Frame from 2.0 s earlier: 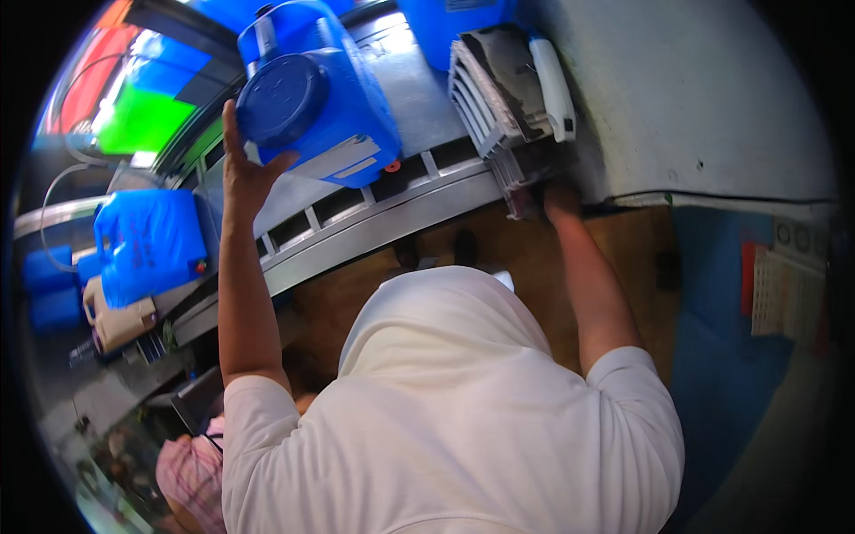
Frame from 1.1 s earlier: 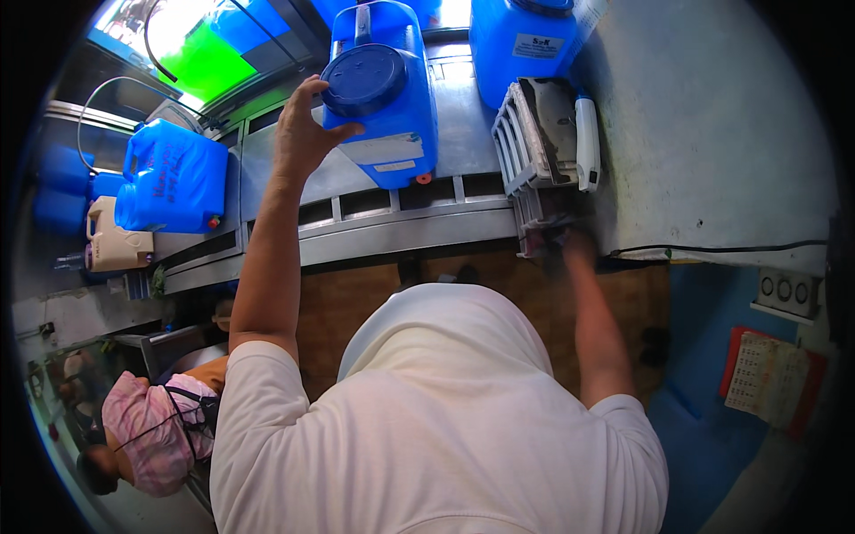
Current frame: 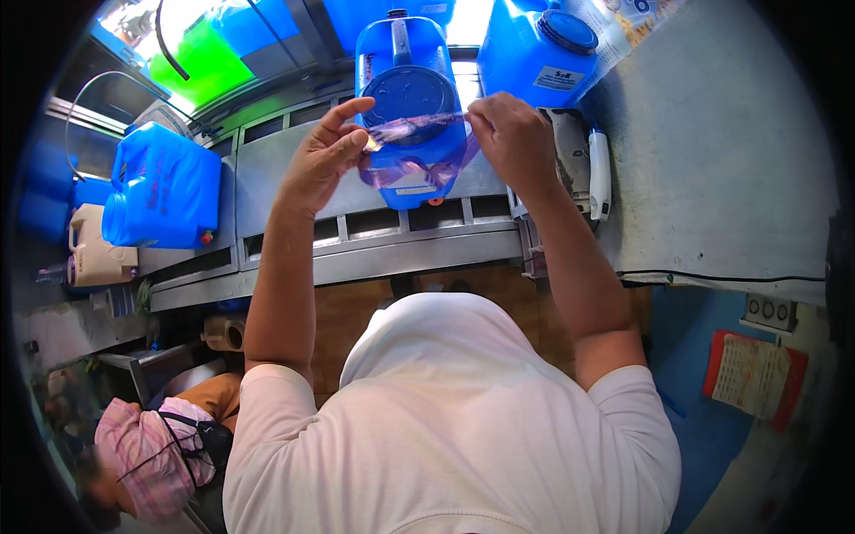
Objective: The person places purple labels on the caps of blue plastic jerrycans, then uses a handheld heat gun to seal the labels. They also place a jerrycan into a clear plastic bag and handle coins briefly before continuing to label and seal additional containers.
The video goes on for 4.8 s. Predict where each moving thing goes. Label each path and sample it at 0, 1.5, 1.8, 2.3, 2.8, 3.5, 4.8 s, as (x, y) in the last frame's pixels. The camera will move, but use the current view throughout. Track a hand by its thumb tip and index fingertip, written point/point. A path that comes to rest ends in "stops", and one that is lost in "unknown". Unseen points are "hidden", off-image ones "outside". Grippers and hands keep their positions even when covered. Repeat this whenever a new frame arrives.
large purple cap seal band: (417, 150) (396, 122) (390, 126) (396, 128) (391, 137) (431, 126) (431, 126)
small purple seal sleeve: hidden hidden hidden hidden hidden (557, 269) (448, 231)
left hand: (369, 140)/(373, 107) (438, 92)/(432, 59) (441, 108)/(438, 64) (435, 115)/(430, 55) (420, 130)/(417, 53) (448, 152)/(449, 85) (439, 233)/(438, 232)
right hand: (467, 117)/(469, 111) (511, 246)/(508, 243) (533, 261)/(531, 264) (553, 242)/(551, 230) (542, 222)/(549, 210) (560, 257)/(565, 257) (447, 222)/(451, 213)

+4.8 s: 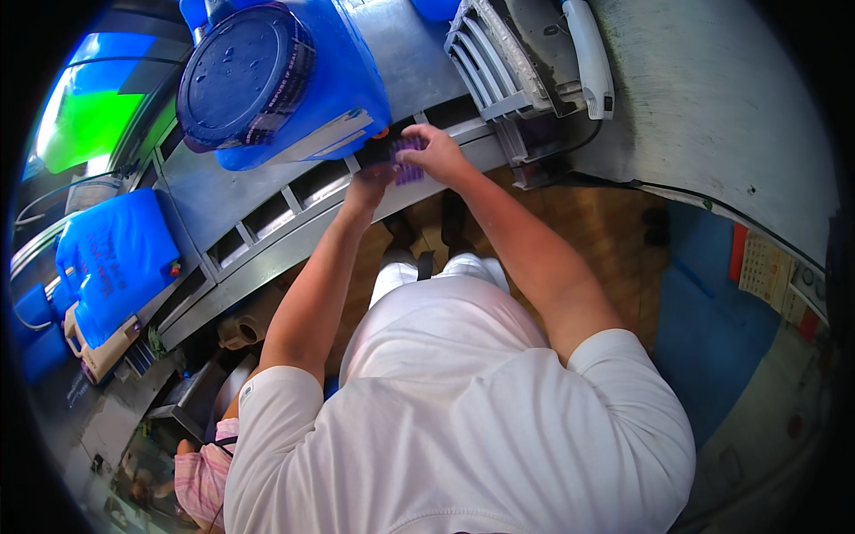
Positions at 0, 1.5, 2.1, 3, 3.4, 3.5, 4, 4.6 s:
small purple seal sleeve: (407, 163) (380, 142) (385, 137) (384, 135) (383, 137) (383, 137) (383, 134) (380, 144)
white heat gun with blue nozzle: (590, 57) (590, 57) (588, 73) (441, 151) (438, 155) (438, 154) (443, 145) (437, 161)
left hand: (397, 169)/(397, 166) (381, 148)/(382, 145) (373, 137)/(383, 131) (362, 123)/(373, 127) (363, 125)/(374, 123) (362, 125)/(374, 123) (362, 125)/(374, 130) (366, 127)/(379, 131)
right hand: (401, 154)/(405, 140) (411, 133)/(407, 120) (583, 106)/(589, 86) (461, 177)/(452, 154) (463, 182)/(452, 159) (464, 182)/(453, 159) (469, 159)/(458, 146) (471, 167)/(451, 159)

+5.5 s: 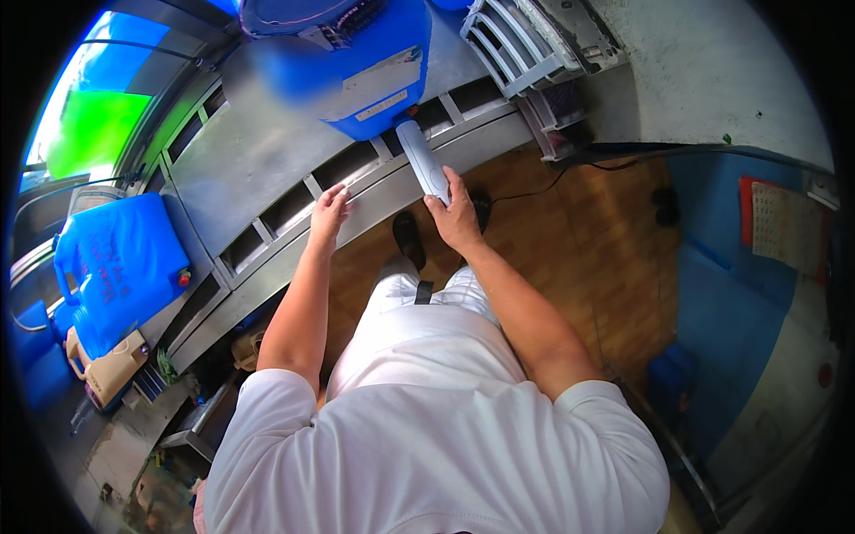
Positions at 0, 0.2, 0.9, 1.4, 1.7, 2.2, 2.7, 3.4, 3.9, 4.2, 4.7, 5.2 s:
large purple cap seal band: (337, 27) (337, 27) (337, 27) (351, 8) (328, 34) (328, 37) (322, 42) (341, 26) (340, 31) (338, 34) (330, 41) (325, 41)
white heat gun with blue nozzle: (423, 160) (439, 149) (441, 147) (500, 96) (540, 8) outside outside (557, 2) outside outside outside (561, 1)
left hand: (344, 190)/(343, 186) (333, 199)/(330, 193) (296, 182)/(288, 174) (349, 8)/outside (380, 25)/outside (356, 27)/outside (366, 27)/outside (325, 34)/outside (364, 47)/(203, 19) (367, 42)/(199, 20) (383, 4)/outside (375, 4)/outside
right hand: (427, 199)/(446, 166) (448, 186)/(465, 154) (467, 180)/(467, 146) (535, 103)/(516, 93) (604, 28)/(567, 11) outside outside (641, 26)/(588, 4) (633, 0)/outside (628, 11)/outside (651, 22)/outside (642, 24)/outside

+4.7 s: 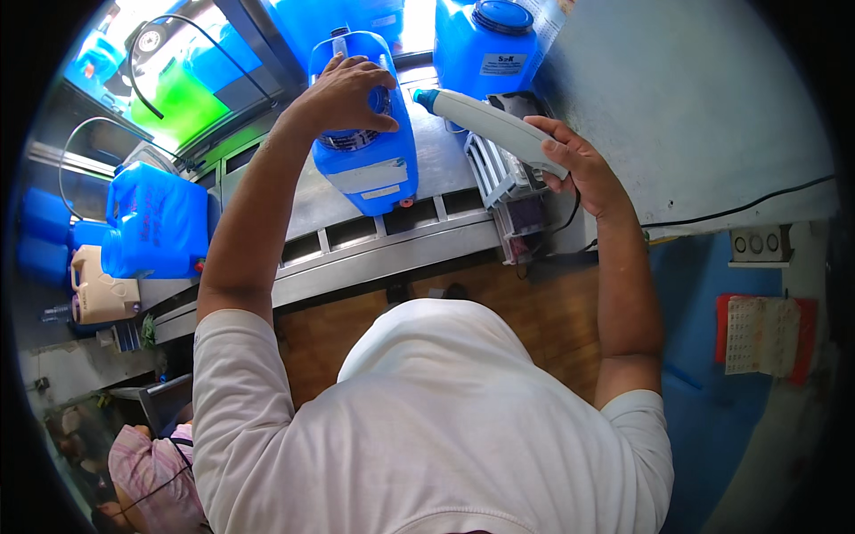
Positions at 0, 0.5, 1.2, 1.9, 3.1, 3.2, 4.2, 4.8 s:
large purple cap seal band: (355, 140) (350, 140) (371, 131) (379, 102) (356, 139) stops
white heat gun with blue nozzle: (494, 128) (489, 134) (483, 128) (495, 129) (473, 121) (472, 122) (383, 129) (455, 91)
left hand: (389, 125)/(391, 84) (384, 124)/(389, 90) (371, 128)/(336, 65) (402, 112)/(368, 87) (375, 148)/(284, 120) (377, 145)/(290, 117) (385, 147)/(312, 109) (381, 162)/(316, 104)
right hand: (543, 142)/(525, 125) (536, 145)/(517, 130) (533, 144)/(515, 127) (543, 147)/(524, 128) (525, 129)/(504, 114) (528, 132)/(507, 115) (429, 127)/(418, 101) (498, 87)/(491, 72)

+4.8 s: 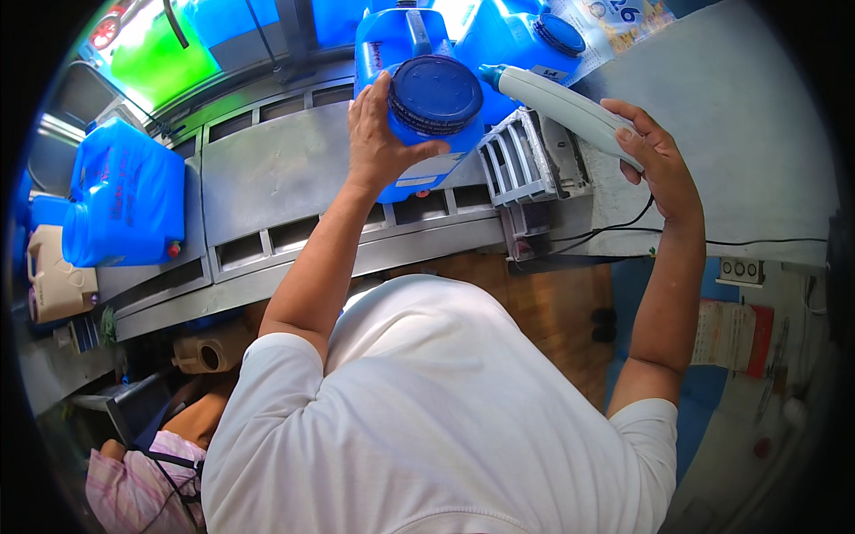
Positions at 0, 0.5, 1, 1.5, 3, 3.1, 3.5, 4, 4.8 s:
white heat gun with blue nozzle: (566, 112) (509, 71) (564, 163) (529, 179) (523, 190) (519, 192) (508, 196) (492, 207) (478, 208)
left hand: (447, 153)/(389, 74) (437, 159)/(377, 69) (455, 80)/(450, 41) (471, 81)/(447, 44) (435, 79)/(430, 38) (441, 77)/(437, 37) (446, 78)/(440, 36) (447, 92)/(470, 50) (445, 71)/(435, 40)
right hand: (617, 129)/(598, 107) (560, 74)/(543, 57) (609, 191)/(593, 168) (573, 212)/(556, 190) (558, 229)/(547, 204) (555, 232)/(544, 206) (545, 242)/(540, 214) (536, 253)/(536, 223) (519, 267)/(523, 232)

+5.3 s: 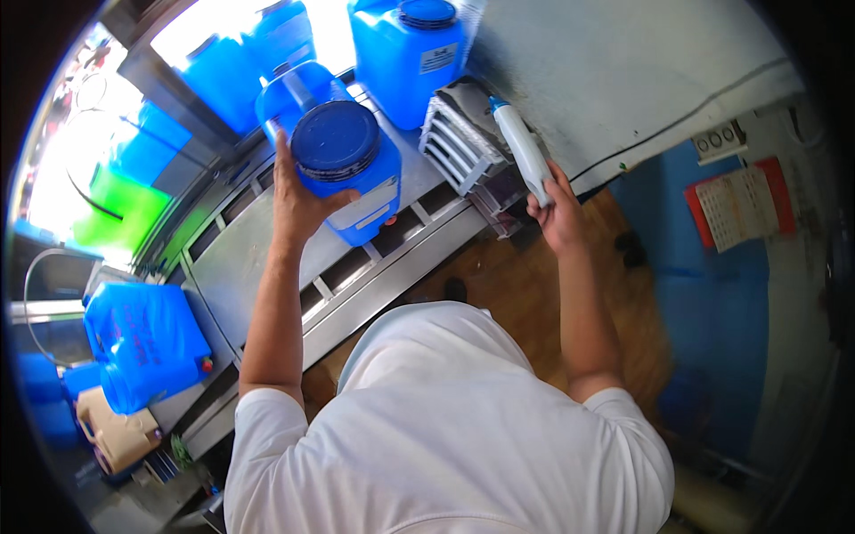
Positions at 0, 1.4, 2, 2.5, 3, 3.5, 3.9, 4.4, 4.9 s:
clear plastic bag: hidden (594, 145) (603, 144) (606, 146) (593, 149) (606, 143) (608, 142) (608, 146) (610, 176)
left hand: (355, 194)/(279, 129) (399, 346)/(353, 318) (435, 322)/(395, 293) (477, 311)/(458, 287) (587, 220)/(576, 211) (581, 163)/(575, 165) (584, 161)/(581, 165) (598, 175)/(591, 176) (572, 170)/(568, 171)
right hand: (546, 181)/(540, 161) (564, 159)/(566, 158) (573, 149)/(573, 154) (585, 158)/(582, 158) (564, 163)/(561, 164) (578, 157)/(578, 165) (593, 154)/(594, 162) (596, 168)/(593, 174) (632, 245)/(629, 249)

